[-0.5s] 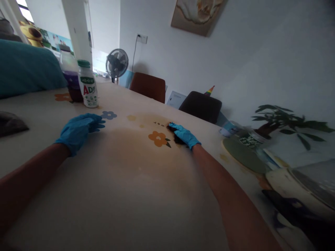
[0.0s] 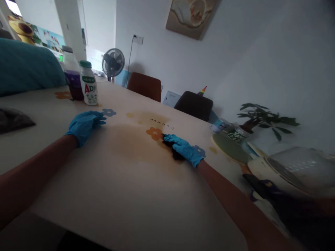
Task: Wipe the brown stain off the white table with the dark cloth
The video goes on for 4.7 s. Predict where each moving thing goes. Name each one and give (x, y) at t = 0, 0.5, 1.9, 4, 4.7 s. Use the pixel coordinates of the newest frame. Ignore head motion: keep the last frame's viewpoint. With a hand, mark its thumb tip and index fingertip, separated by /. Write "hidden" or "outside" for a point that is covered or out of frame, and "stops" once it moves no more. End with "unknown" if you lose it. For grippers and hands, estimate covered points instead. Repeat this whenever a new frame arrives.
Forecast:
small black wiping cloth: (174, 149) (182, 172) (170, 131) (163, 123) (167, 146)
right hand: (171, 146)/(164, 141) (184, 172)/(173, 162) (167, 132)/(165, 124) (165, 128)/(158, 120) (169, 140)/(163, 134)

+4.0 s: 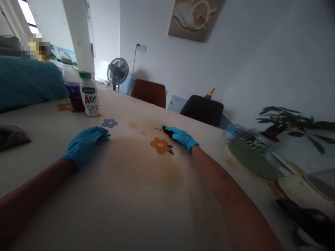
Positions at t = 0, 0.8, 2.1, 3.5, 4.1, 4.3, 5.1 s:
small black wiping cloth: (169, 132) (174, 162) (192, 180) (138, 140) (132, 149) (129, 145) (150, 155)
right hand: (171, 138)/(162, 129) (176, 154)/(169, 147) (199, 168)/(189, 158) (137, 132)/(131, 124) (134, 154)/(130, 141) (128, 149)/(124, 139) (148, 162)/(145, 149)

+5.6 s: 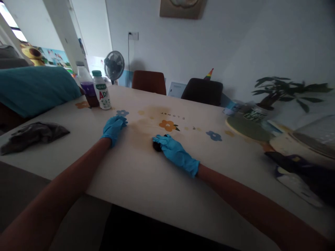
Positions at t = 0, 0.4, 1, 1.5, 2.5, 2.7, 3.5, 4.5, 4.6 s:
small black wiping cloth: (158, 145) (136, 137) (178, 143) (161, 125) (158, 118) (172, 125) (150, 127) (140, 140) (151, 142)
left hand: (123, 121)/(125, 120) (122, 121)/(125, 120) (123, 121)/(124, 120) (123, 121)/(125, 120) (122, 121)/(125, 121) (122, 121)/(124, 120) (119, 117)/(122, 115) stops
right hand: (161, 145)/(150, 139) (128, 140)/(122, 136) (177, 145)/(171, 137) (160, 125)/(158, 122) (154, 120)/(154, 116) (170, 125)/(167, 121) (147, 128)/(145, 125) (135, 148)/(127, 141) (147, 149)/(139, 140)

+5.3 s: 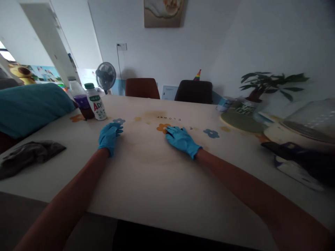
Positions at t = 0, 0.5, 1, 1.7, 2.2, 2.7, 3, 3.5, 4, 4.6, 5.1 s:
small black wiping cloth: (172, 133) (132, 129) (156, 123) (191, 135) (161, 149) (117, 139) (118, 144) (178, 153) (180, 133) (154, 113) (146, 130)
right hand: (167, 135)/(163, 130) (124, 132)/(123, 132) (151, 125)/(152, 121) (194, 137)/(187, 131) (162, 155)/(157, 143) (116, 142)/(116, 137) (120, 147)/(118, 140) (181, 158)/(172, 146) (183, 135)/(178, 130) (152, 115)/(154, 112) (149, 131)/(143, 126)

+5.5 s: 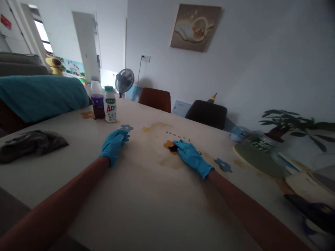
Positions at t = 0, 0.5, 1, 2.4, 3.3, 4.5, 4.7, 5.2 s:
small black wiping cloth: (174, 148) (175, 127) (150, 122) (168, 136) (173, 156) (162, 157) (145, 152) (122, 147)
left hand: (123, 135)/(127, 135) (127, 135)/(128, 135) (127, 136)/(129, 136) (126, 135)/(128, 135) (144, 139)/(150, 136) (166, 160)/(162, 157) (148, 157)/(147, 150) (127, 136)/(131, 134)
right hand: (179, 150)/(173, 143) (178, 128)/(176, 129) (148, 127)/(150, 122) (170, 135)/(168, 132) unknown

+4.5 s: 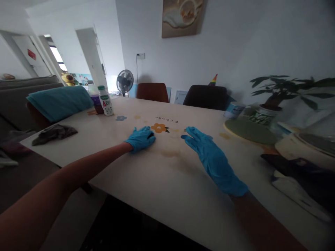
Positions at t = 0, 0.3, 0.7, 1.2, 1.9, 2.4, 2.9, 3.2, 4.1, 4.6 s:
small black wiping cloth: (150, 136) (136, 133) (117, 131) (128, 129) (167, 134) (147, 127) (130, 121) (150, 124) (161, 138) (121, 125)
left hand: (153, 138)/(152, 137) (138, 137)/(139, 133) (120, 123)/(124, 121) (132, 127)/(131, 127) (171, 138)/(170, 138) unknown

